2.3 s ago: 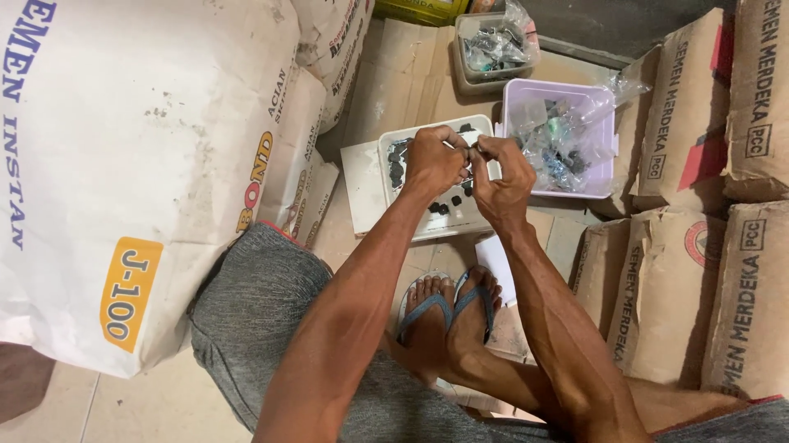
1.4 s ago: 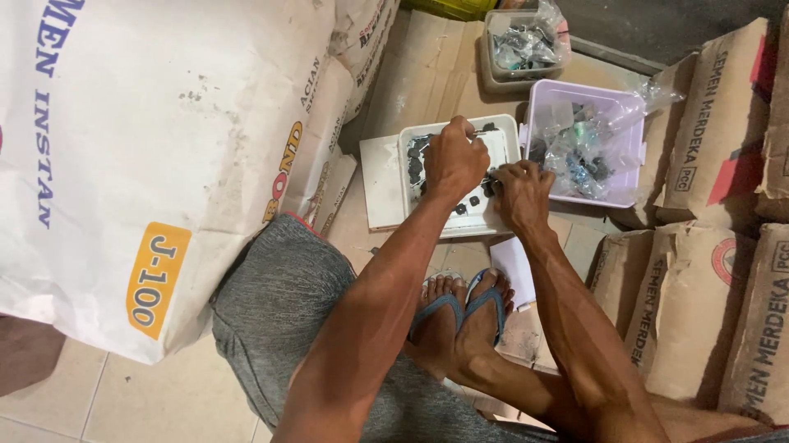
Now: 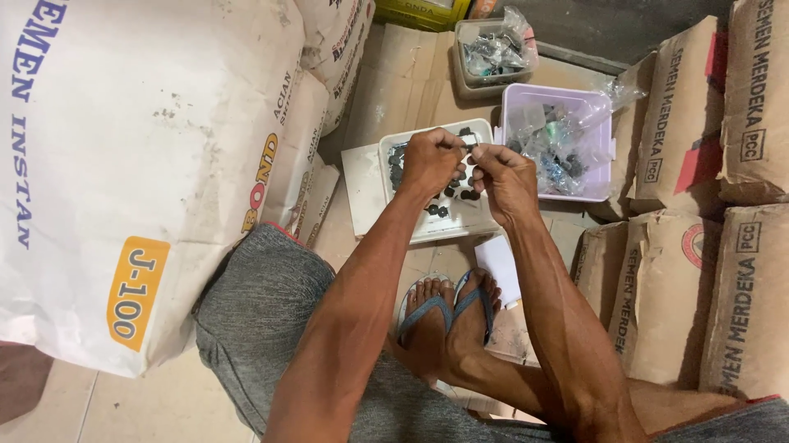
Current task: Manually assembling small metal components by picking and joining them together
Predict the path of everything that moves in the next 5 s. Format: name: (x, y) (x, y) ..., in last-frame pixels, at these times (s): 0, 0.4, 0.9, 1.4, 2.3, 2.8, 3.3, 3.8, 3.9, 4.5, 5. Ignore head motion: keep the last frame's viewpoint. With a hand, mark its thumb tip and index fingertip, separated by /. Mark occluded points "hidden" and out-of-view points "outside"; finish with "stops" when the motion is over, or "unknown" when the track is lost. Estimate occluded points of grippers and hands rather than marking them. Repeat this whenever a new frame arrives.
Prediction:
silver-headed metal nail: hidden hidden hidden hidden hidden (474, 145) (495, 134) (498, 134) (494, 136) (499, 139) (492, 143)
left hand: (458, 153)/(465, 145) (454, 147)/(460, 142) (463, 148)/(471, 146) (456, 159)/(456, 149) (454, 167)/(452, 164) (465, 142)/(462, 158) (463, 141)/(462, 148) (473, 144)/(473, 148) (471, 144)/(471, 148) (471, 145)/(473, 147) (474, 142)/(479, 145)
right hand: (473, 150)/(473, 152) (466, 158)/(459, 163) (479, 155)/(474, 138) (472, 172)/(475, 156) (469, 202)/(471, 198) (476, 154)/(470, 156) (490, 140)/(485, 128) (481, 139)/(489, 133) (478, 142)/(484, 137) (486, 142)/(489, 145) (481, 144)/(483, 144)

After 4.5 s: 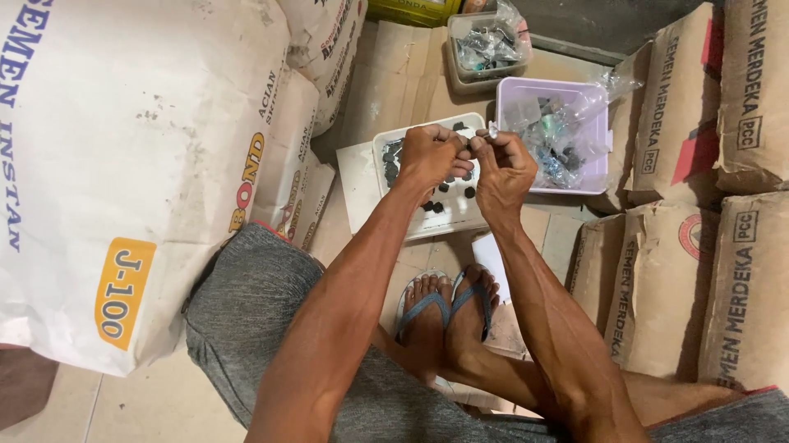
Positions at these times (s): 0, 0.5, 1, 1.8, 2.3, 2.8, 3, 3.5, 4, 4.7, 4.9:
left hand: (463, 140)/(465, 142) (466, 137)/(471, 139) (469, 143)/(464, 150) (441, 121)/(444, 121) (457, 136)/(458, 134) (456, 137)/(464, 130) (447, 130)/(454, 120) (450, 137)/(461, 132) (459, 158)/(471, 156) (493, 138)/(487, 134) (425, 138)/(428, 141)
right hand: (477, 136)/(480, 139) (471, 139)/(474, 138) (461, 156)/(465, 139) (463, 182)/(464, 175) (458, 180)/(459, 183) (488, 142)/(479, 136) (479, 146)/(481, 137) (476, 150)/(477, 140) (468, 157)/(469, 150) (450, 187)/(451, 189) (426, 183)/(428, 186)

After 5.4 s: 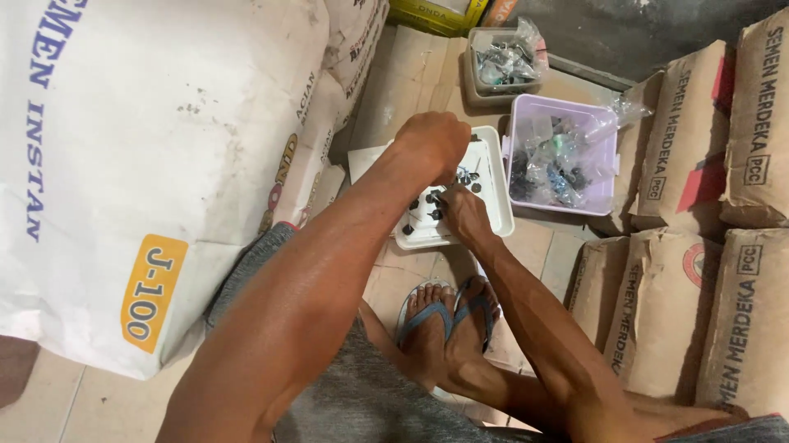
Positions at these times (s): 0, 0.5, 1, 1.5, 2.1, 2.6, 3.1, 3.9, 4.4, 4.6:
silver-headed metal nail: hidden (465, 185) (501, 150) (504, 154) (493, 159) hidden hidden hidden hidden hidden
left hand: (437, 165)/(445, 163) (448, 153)/(440, 153) (480, 154)/(488, 151) (477, 158)/(485, 158) (473, 157)/(481, 166) (474, 167)/(479, 172) (435, 161)/(438, 163) (438, 172)/(446, 175) (439, 176)/(445, 175) (458, 167)/(452, 166)
right hand: (447, 208)/(445, 205) (464, 192)/(464, 192) (492, 161)/(512, 148) (504, 158)/(518, 141) (495, 164)/(505, 152) (486, 170)/(486, 158) (412, 220)/(417, 216) (450, 219)/(445, 218) (449, 220)/(447, 219) (472, 180)/(476, 185)

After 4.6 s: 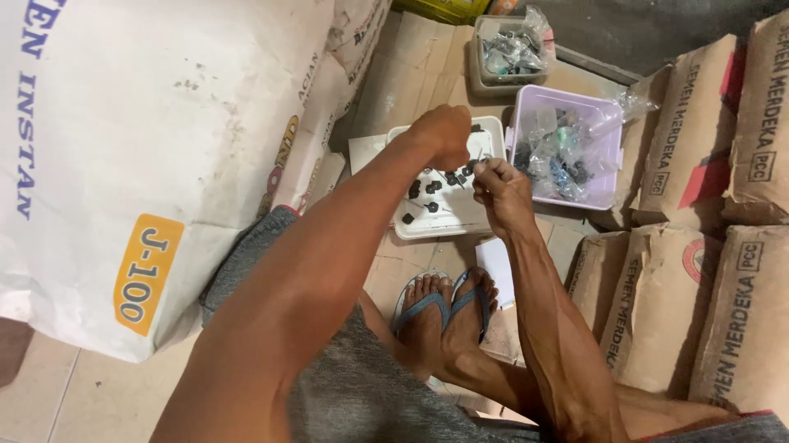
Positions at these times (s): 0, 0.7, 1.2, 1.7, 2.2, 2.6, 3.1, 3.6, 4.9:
silver-headed metal nail: (483, 161) (507, 136) (501, 143) hidden hidden hidden hidden hidden hidden
left hand: (461, 153)/(455, 152) (481, 151)/(479, 133) (488, 142)/(488, 142) (448, 141)/(451, 147) (448, 135)/(453, 147) (442, 154)/(439, 156) (476, 147)/(477, 153) (479, 146)/(477, 146) (478, 137)/(483, 152)
right hand: (475, 167)/(479, 172) (506, 137)/(513, 136) (498, 145)/(491, 142) (469, 185)/(472, 171) (437, 192)/(441, 190) (437, 208)/(429, 210) (479, 155)/(484, 158) (497, 145)/(513, 135) (495, 149)/(510, 129)

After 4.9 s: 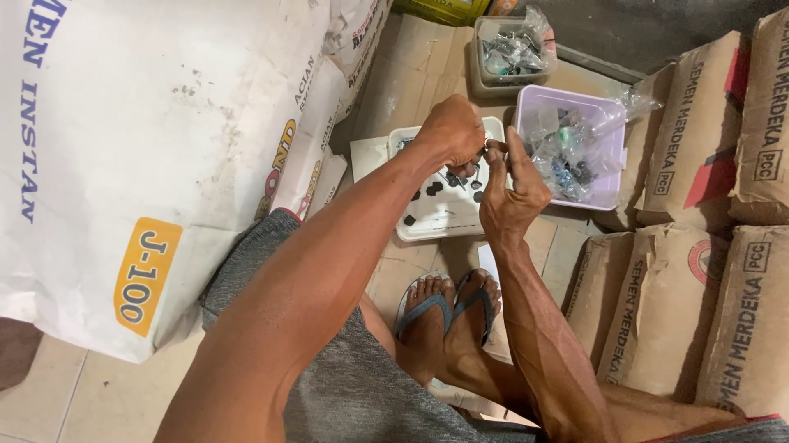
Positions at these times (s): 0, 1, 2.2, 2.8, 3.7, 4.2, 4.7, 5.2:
left hand: (479, 138)/(483, 153) (454, 131)/(459, 134) (509, 147)/(507, 150) (494, 158)/(488, 160) (474, 143)/(477, 152) (475, 149)/(478, 155) (498, 149)/(496, 149) (499, 150)/(492, 152)
right hand: (495, 150)/(510, 130) (480, 182)/(480, 161) (521, 149)/(541, 146) (503, 163)/(506, 166) (484, 195)/(484, 196) (491, 188)/(488, 187) (532, 153)/(530, 146) (518, 161)/(520, 152)

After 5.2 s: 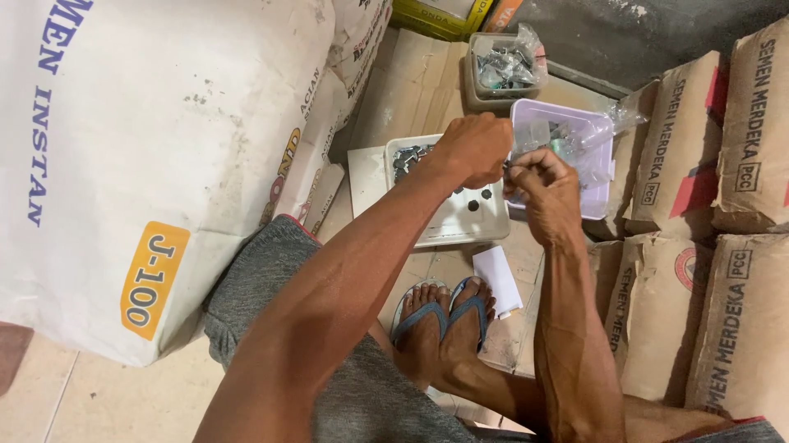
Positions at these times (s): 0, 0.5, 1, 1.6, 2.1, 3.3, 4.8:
left hand: (494, 158)/(488, 160) (490, 159)/(492, 164) (476, 147)/(480, 153) (485, 162)/(487, 163) (492, 157)/(494, 159) (464, 150)/(465, 154) (493, 188)/(482, 179)
right hand: (512, 168)/(514, 160) (494, 175)/(501, 165) (472, 191)/(475, 184) (513, 172)/(512, 165) (521, 168)/(522, 155) (459, 212)/(460, 209) (489, 190)/(496, 173)

